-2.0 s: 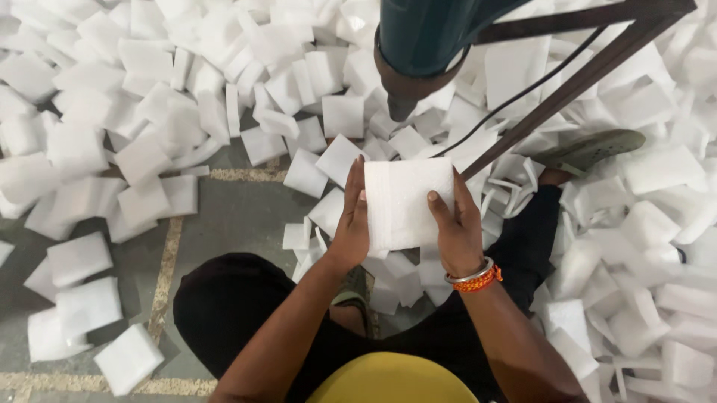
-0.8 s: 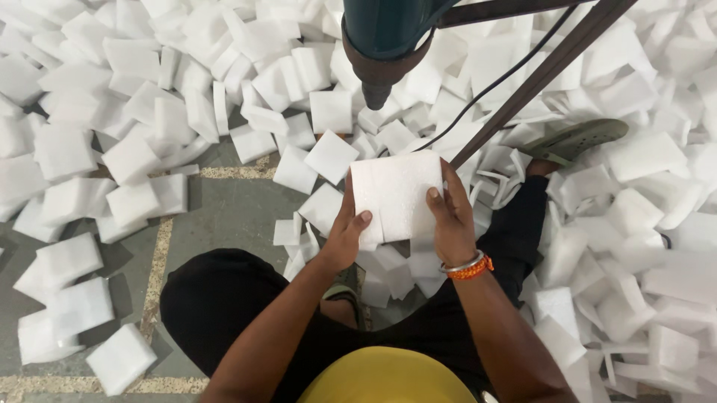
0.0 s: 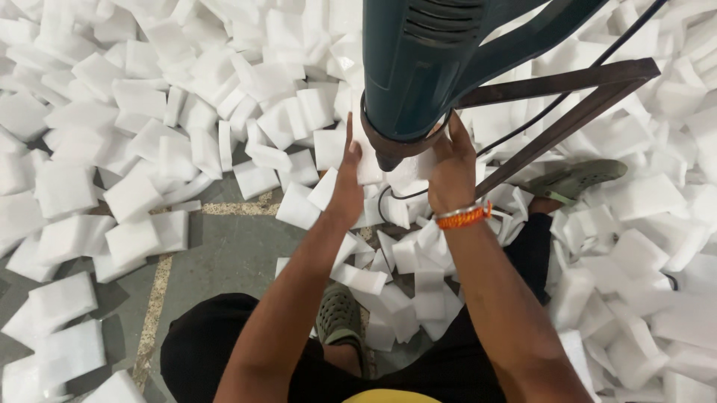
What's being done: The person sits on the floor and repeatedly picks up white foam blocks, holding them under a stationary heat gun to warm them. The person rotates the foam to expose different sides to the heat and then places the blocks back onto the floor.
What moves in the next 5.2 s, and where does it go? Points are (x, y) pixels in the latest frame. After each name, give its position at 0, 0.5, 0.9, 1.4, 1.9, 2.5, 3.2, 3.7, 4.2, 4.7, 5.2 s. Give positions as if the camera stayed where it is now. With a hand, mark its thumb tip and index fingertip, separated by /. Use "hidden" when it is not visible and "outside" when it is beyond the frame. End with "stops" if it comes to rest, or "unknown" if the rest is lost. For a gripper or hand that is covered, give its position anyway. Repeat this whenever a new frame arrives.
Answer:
white foam corner block: (401, 170) (411, 225) (407, 258) (403, 247) (79, 286) hidden hidden hidden hidden hidden hidden
flat white foam square: (325, 190) (325, 190) (325, 190) (325, 190) (325, 190) (325, 190) (325, 190) (361, 179) (376, 223) (331, 221) (339, 260)
left hand: (355, 145)/(351, 119) (369, 237)/(363, 202) (374, 271)/(363, 236) (393, 297)/(383, 254) (44, 328)/(12, 337) outside (321, 267)/(312, 255) (380, 215)/(363, 173) (372, 258)/(365, 216) (329, 257)/(310, 212) (318, 275)/(313, 228)
right hand: (431, 129)/(440, 103) (437, 220)/(450, 193) (431, 252)/(443, 225) (430, 253)/(439, 221) (398, 259)/(389, 245) (409, 244)/(402, 240) (446, 322)/(444, 316) (454, 331)/(452, 321) (452, 312)/(452, 305) (558, 299)/(555, 295) (655, 366)/(643, 366)

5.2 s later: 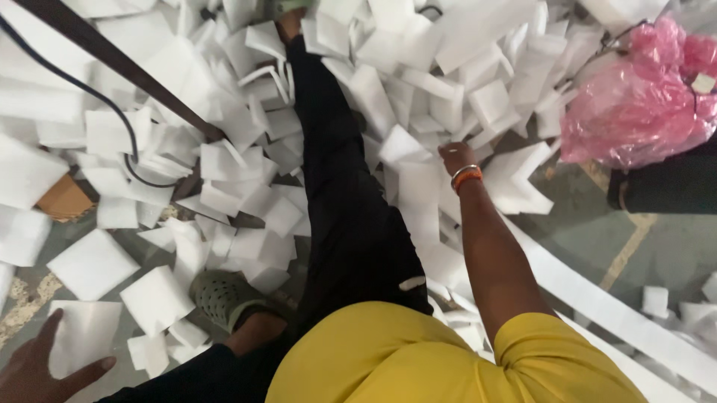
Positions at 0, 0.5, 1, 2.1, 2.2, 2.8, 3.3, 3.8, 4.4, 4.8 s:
flat white foam square: (83, 339) (72, 340) (105, 336) outside outside outside outside outside outside outside
L-shaped white foam piece: (418, 196) (418, 196) (419, 178) (198, 269) (197, 268) (193, 251) (58, 194) (70, 214) (157, 243) (173, 254)
left hand: (117, 342)/(66, 305) (115, 345)/(66, 301) (131, 350)/(75, 293) (158, 332)/(70, 288) (162, 326)/(74, 286) (129, 304)/(88, 271) outside outside (85, 293)/(73, 264) (192, 340)/(25, 294)
right hand: (441, 141)/(437, 145) (443, 175)/(445, 170) (451, 205)/(433, 185) (213, 269)/(194, 211) (212, 267)/(194, 210) (197, 241)/(185, 195) (29, 157)/outside (44, 203)/(36, 135) (136, 251)/(133, 189) (153, 201)/(141, 193)

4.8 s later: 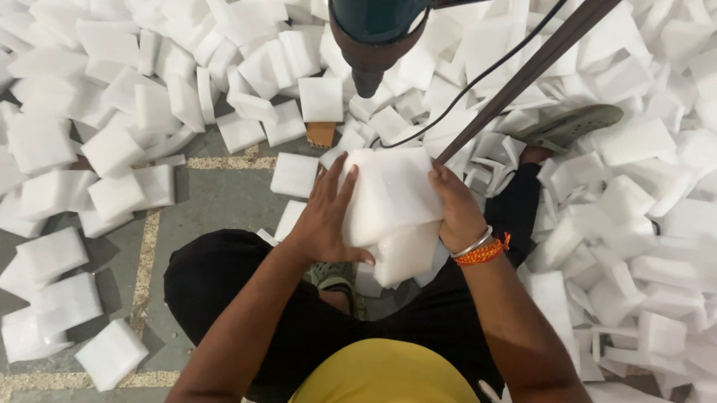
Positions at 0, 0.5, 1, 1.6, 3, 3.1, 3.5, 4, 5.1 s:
flat white foam square: (365, 201) (358, 208) (349, 184) (346, 111) (367, 196) (370, 186) (363, 167) (350, 158) (324, 153)
L-shaped white foam piece: (408, 207) (402, 206) (393, 176) (390, 114) (406, 196) (410, 188) (405, 189) (403, 190) (380, 180)
left hand: (376, 262)/(354, 163) (368, 213)/(337, 166) (346, 176)/(341, 146) (330, 81)/(347, 75) (356, 188)/(348, 154) (362, 184)/(352, 145) (363, 187)/(346, 169) (350, 189)/(338, 170) (326, 167)/(316, 156)
right hand: (434, 172)/(416, 161) (400, 215)/(430, 155) (396, 178)/(424, 130) (415, 88)/(429, 27) (408, 188)/(432, 158) (416, 185)/(437, 158) (446, 182)/(461, 155) (411, 184)/(426, 164) (386, 169)/(396, 152)

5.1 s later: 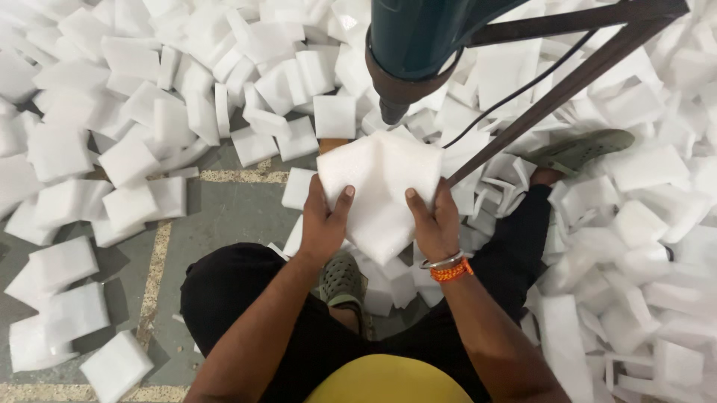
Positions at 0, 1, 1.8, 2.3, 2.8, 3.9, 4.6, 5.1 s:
flat white foam square: (295, 237) (295, 237) (295, 237) (320, 226) (330, 177) (444, 350) (436, 289) (431, 278)
L-shaped white foam piece: hidden hidden hidden hidden hidden (613, 289) (642, 268) (468, 227)
left hand: (350, 188)/(339, 176) outside (311, 229)/(298, 212) (338, 227)/(306, 216) (291, 169)/(294, 155) (437, 326)/(438, 302) (429, 294)/(416, 250) (431, 265)/(412, 247)
right hand: (409, 191)/(418, 174) (397, 230)/(400, 228) (438, 270)/(439, 268) (432, 269)/(430, 264) (439, 257)/(440, 255) (595, 298)/(615, 291) (698, 282)/(698, 274) (507, 240)/(508, 226)

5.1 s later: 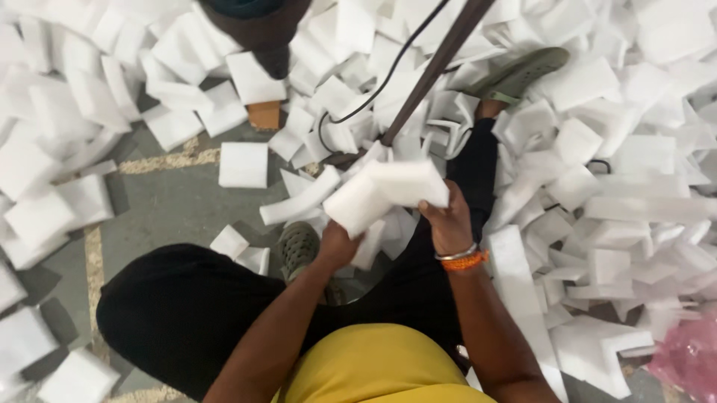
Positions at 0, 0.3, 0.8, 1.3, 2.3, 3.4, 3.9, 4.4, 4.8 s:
flat white foam square: (367, 244) (357, 247) hidden hidden hidden hidden hidden (361, 229) (382, 195)
L-shaped white foam piece: (387, 190) (399, 213) (387, 203) (369, 216) (360, 233) (371, 217) (399, 201) (429, 200) (424, 197)
left hand: (366, 231)/(346, 215) (347, 216)/(356, 190) (365, 253)/(334, 182) (364, 251)/(297, 176) (357, 261)/(290, 220) (333, 212)/(339, 215) (376, 245)/(368, 217) (362, 234)/(327, 204) (377, 206)/(364, 188)
right hand: (426, 199)/(428, 182) (445, 220)/(437, 193) (473, 200)/(447, 179) (421, 233)/(420, 199) (416, 240)/(408, 222) (389, 215)/(405, 191) (434, 198)/(418, 189) (446, 205)/(455, 182) (434, 208)/(455, 177)

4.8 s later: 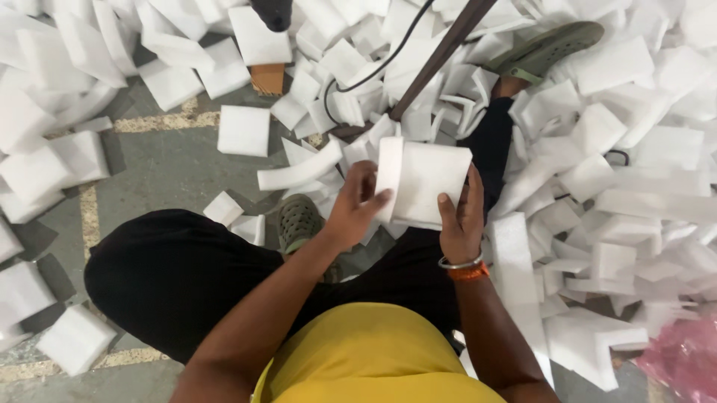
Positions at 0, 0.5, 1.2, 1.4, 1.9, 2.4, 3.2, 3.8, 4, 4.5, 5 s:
flat white foam square: (388, 179) (342, 192) (323, 198) (321, 190) (310, 183) (280, 80) (284, 102) (289, 166) (289, 170) (301, 159) (305, 171)
L-shaped white foam piece: (431, 185) (414, 188) (372, 191) (372, 189) (362, 182) (334, 81) (336, 94) (339, 158) (338, 163) (355, 169) (359, 177)
left hand: (381, 190)/(369, 170) (333, 190)/(317, 166) (334, 201)/(314, 158) (336, 204)/(308, 151) (317, 180)/(294, 139) (243, 54)/(296, 54) (246, 68)/(262, 45) (275, 152)/(284, 125) (273, 152)/(278, 120) (323, 232)/(277, 121) (339, 219)/(274, 121)
right hand: (442, 197)/(466, 166) (426, 199)/(446, 159) (388, 201)/(405, 158) (389, 200)/(404, 154) (376, 192)/(393, 147) (354, 81)/(347, 45) (347, 97)/(370, 49) (348, 166)/(367, 122) (349, 166)/(367, 124) (385, 136)/(366, 116) (354, 203)/(369, 124)

